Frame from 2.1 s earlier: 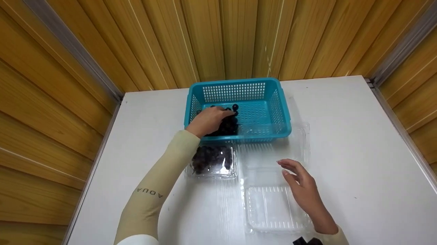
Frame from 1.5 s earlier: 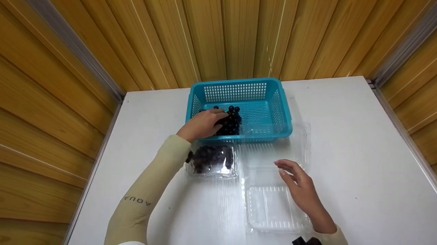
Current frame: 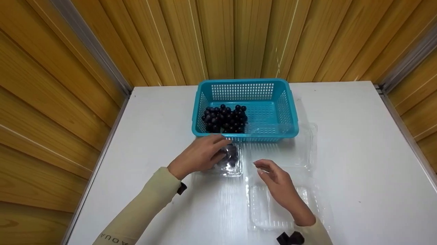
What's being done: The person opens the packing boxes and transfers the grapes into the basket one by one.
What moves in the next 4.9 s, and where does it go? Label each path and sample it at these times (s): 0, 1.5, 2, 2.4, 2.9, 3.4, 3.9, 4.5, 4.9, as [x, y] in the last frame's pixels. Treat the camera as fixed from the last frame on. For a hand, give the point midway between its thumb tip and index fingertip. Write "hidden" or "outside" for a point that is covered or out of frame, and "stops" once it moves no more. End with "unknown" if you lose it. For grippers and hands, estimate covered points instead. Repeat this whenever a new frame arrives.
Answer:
clear plastic clamshell box: [218, 159] [217, 158] [214, 159] [213, 160] [215, 166] [215, 167] [216, 165] [217, 160] [217, 158]
left hand: [232, 151] [230, 163] [227, 165] [225, 165] [225, 163] [227, 160] [226, 153] [226, 134] [225, 129]
right hand: [260, 169] [248, 169] [245, 171] [242, 170] [235, 171] [229, 176] [231, 176] [231, 179] [231, 181]

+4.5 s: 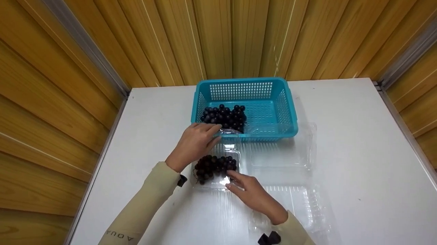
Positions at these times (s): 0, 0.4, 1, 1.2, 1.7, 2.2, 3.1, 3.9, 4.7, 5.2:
bunch of dark purple grapes: [215, 167] [215, 167] [215, 167] [215, 167] [215, 167] [216, 172] [217, 172] [216, 169] [219, 159] [230, 144]
clear plastic clamshell box: [216, 161] [217, 159] [216, 160] [216, 160] [216, 160] [216, 161] [216, 161] [216, 163] [216, 176] [216, 176]
left hand: [225, 135] [224, 130] [228, 136] [227, 141] [230, 161] [229, 172] [231, 173] [229, 168] [228, 156] [235, 138]
right hand: [231, 179] [230, 181] [229, 184] [228, 185] [227, 188] [228, 189] [229, 189] [228, 188] [236, 178] [246, 167]

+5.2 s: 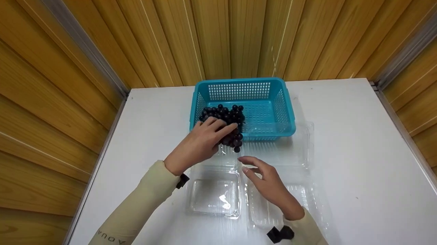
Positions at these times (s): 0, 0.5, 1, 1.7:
bunch of dark purple grapes: [225, 137] [234, 121] [240, 112] [242, 104]
left hand: [233, 137] [242, 121] [248, 110] [248, 102]
right hand: [244, 166] [252, 157] [261, 151] [264, 151]

